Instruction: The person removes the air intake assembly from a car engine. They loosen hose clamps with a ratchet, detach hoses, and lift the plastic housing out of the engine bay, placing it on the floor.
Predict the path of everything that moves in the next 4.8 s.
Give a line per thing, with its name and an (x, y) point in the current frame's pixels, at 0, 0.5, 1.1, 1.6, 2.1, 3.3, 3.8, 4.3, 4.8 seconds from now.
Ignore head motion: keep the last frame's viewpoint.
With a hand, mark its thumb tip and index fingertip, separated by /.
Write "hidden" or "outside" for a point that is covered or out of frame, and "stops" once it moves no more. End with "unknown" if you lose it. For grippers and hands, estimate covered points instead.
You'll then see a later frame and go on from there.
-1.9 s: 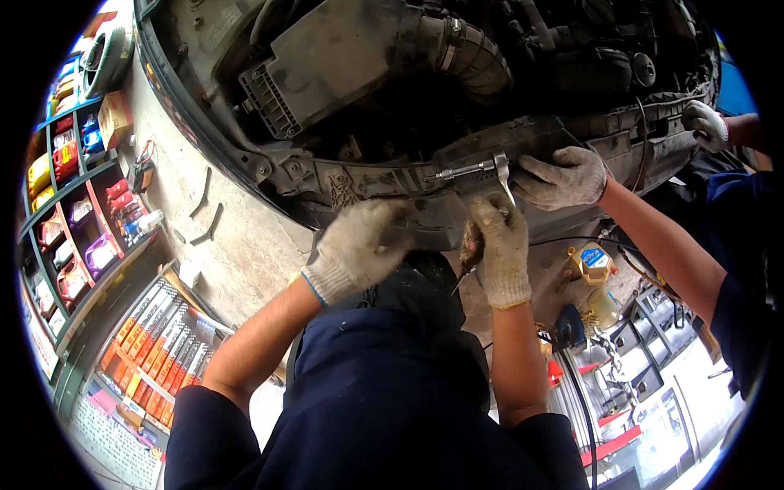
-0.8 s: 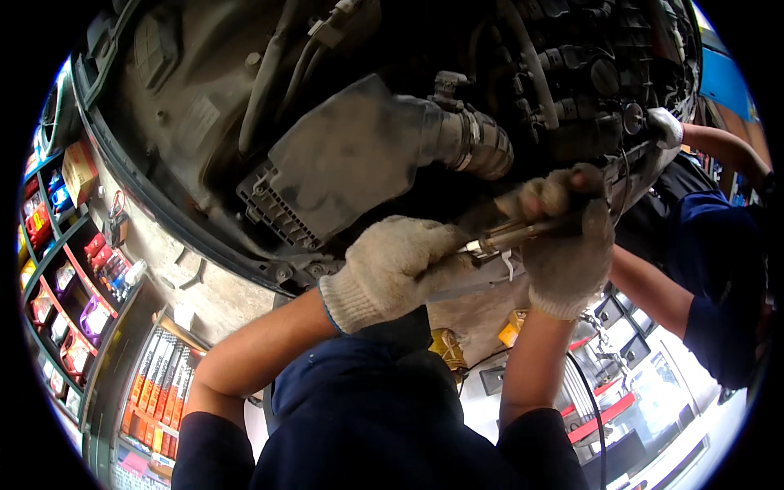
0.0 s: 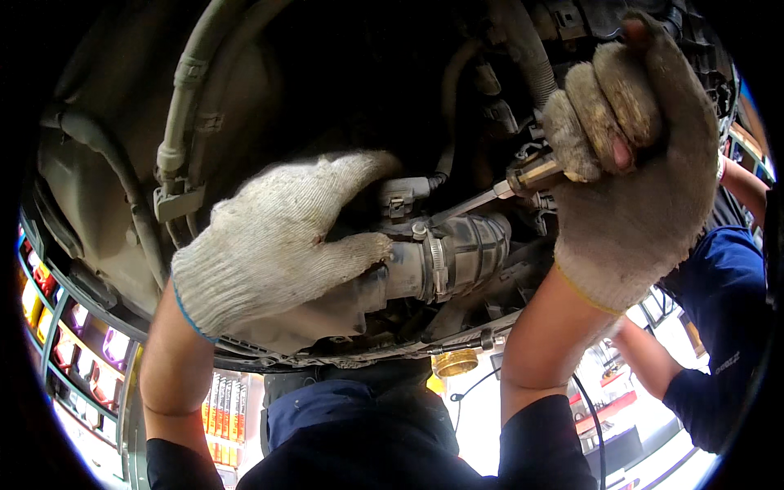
flathead screwdriver with amber handle: (517, 184) (499, 188) (466, 230) (445, 223) (455, 215) hidden (465, 256) (419, 379) (425, 377)
left hand: (375, 245)/(362, 167) (374, 247)/(364, 172) (380, 242)/(389, 171) (367, 237)/(384, 195) (382, 233)/(396, 197) (373, 241)/(403, 188) (354, 206)/(373, 149) (425, 380)/(447, 376) (423, 387)/(435, 384)
right hand: (686, 77)/(633, 17) (699, 145)/(668, 79) (666, 262)/(629, 177) (635, 98)/(538, 5) (658, 163)/(568, 38) (674, 181)/(589, 36) (665, 332)/(598, 210) (378, 467)/(368, 475) (382, 472)/(346, 476)

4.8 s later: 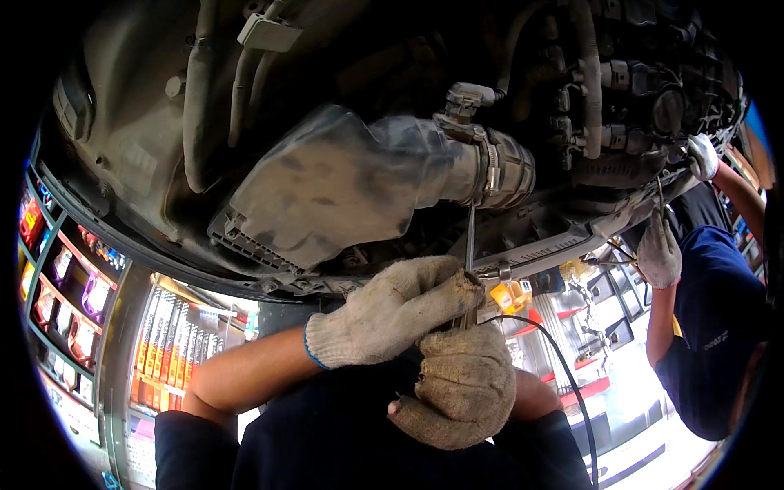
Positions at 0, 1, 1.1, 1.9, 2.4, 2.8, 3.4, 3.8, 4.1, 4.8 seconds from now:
flathead screwdriver with amber handle: (469, 282) (488, 262) (487, 276) (455, 251) (473, 270) (488, 258) (419, 245) (422, 213) (423, 219) hidden
left hand: (472, 287)/(469, 298) (484, 271)/(480, 275) (449, 258)/(451, 210) (443, 198)/(441, 131) (438, 202)/(439, 135) (438, 207)/(440, 139) (437, 190)/(445, 135) (439, 196)/(453, 127) (433, 194)/(455, 133) (417, 173)/(442, 117)
right hand: (409, 402)/(375, 404) (435, 382)/(430, 384) (414, 381)/(407, 383) (393, 373)/(365, 344) (385, 375)/(380, 374) (453, 406)/(458, 388) (304, 309)/(300, 292) (298, 260)/(294, 250) (289, 249)/(290, 246) (336, 300)/(313, 279)

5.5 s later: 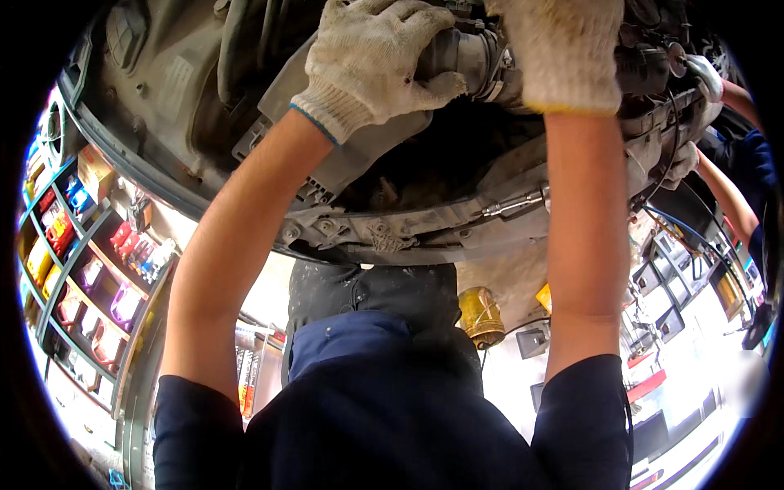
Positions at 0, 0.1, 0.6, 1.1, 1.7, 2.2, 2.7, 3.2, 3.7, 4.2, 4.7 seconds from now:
flathead screwdriver with amber handle: hidden (583, 18) (540, 152) (506, 163) (479, 158) (458, 159) (458, 168) (462, 167) (462, 161) (458, 159) (402, 133)
right hand: outside (460, 3)/outside (567, 185)/(577, 166) (509, 193)/(505, 157) (474, 189)/(479, 159) (455, 189)/(445, 163) (456, 194)/(450, 164) (459, 189)/(454, 162) (459, 180)/(457, 158) (457, 177)/(441, 162) (387, 137)/(391, 123)

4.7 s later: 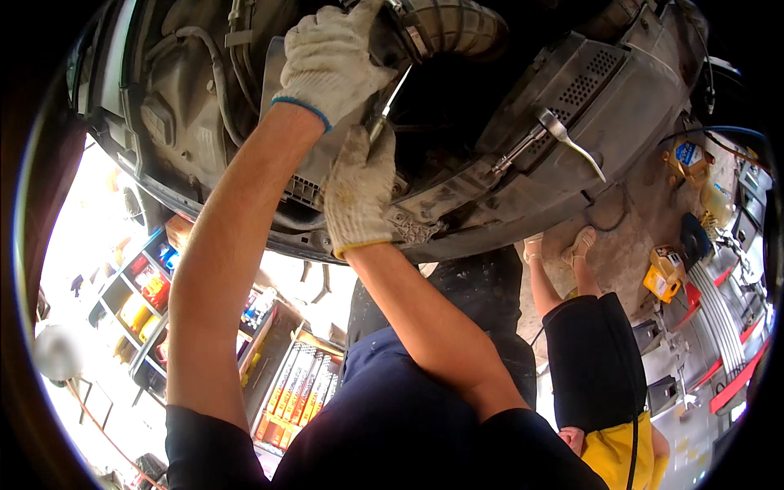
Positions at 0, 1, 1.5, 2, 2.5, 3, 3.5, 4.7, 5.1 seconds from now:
flathead screwdriver with amber handle: (379, 125) (411, 109) (417, 108) (403, 89) (418, 87) (524, 59) outside outside outside
ribbed rubber intake hose with clamp: (453, 27) (453, 27) (453, 27) (453, 27) (453, 27) (453, 27) (414, 10) (489, 19) (487, 19)
left hand: (385, 70)/(369, 2) (388, 72)/outside (390, 73)/outside (380, 68)/outside (381, 69)/(369, 2) (413, 45)/outside (408, 45)/outside (434, 66)/(432, 4) (476, 36)/(447, 11)
right hand: (360, 132)/(370, 122) (410, 112)/(394, 118) (415, 111)/(408, 119) (405, 95)/(402, 111) (422, 96)/(420, 104) (511, 108)/(525, 82) (434, 4)/outside (532, 13)/(542, 0) (527, 19)/(549, 6)

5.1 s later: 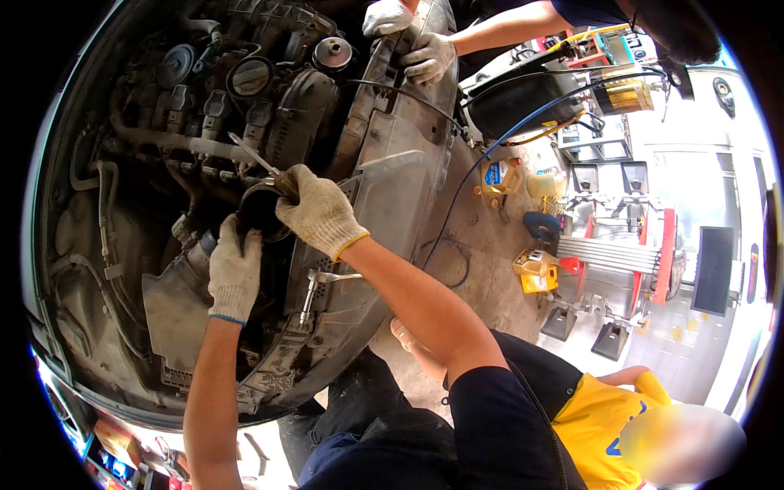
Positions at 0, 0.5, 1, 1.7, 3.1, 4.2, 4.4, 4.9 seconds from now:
flathead screwdriver with amber handle: (281, 179) (328, 178) (349, 177) (341, 180) (335, 183) stops
left hand: (255, 233)/(235, 215) (259, 238)/(236, 221) (242, 223)/(228, 217) (229, 218)/(220, 217) stops
right hand: (281, 204)/(295, 180) (322, 198)/(333, 189) (335, 191)/(342, 198) (332, 194)/(337, 196) stops

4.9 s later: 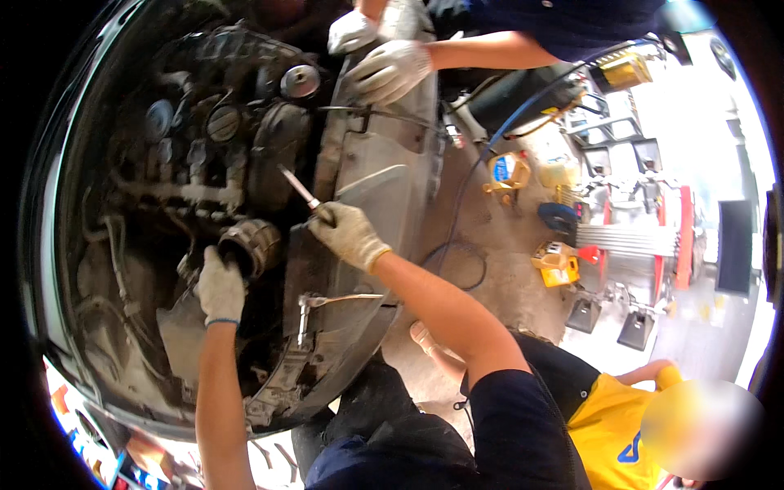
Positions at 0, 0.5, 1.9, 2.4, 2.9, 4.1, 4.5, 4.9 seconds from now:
flathead screwdriver with amber handle: (318, 209) (326, 211) (324, 211) (324, 210) (324, 210) (325, 210) (322, 212) (341, 202)
right hand: (315, 222)/(321, 219) (319, 225)/(326, 221) (317, 224)/(327, 221) (318, 223)/(327, 222) (317, 223)/(326, 222) (316, 225)/(324, 221) (317, 223)/(327, 221) (327, 218)/(338, 224)

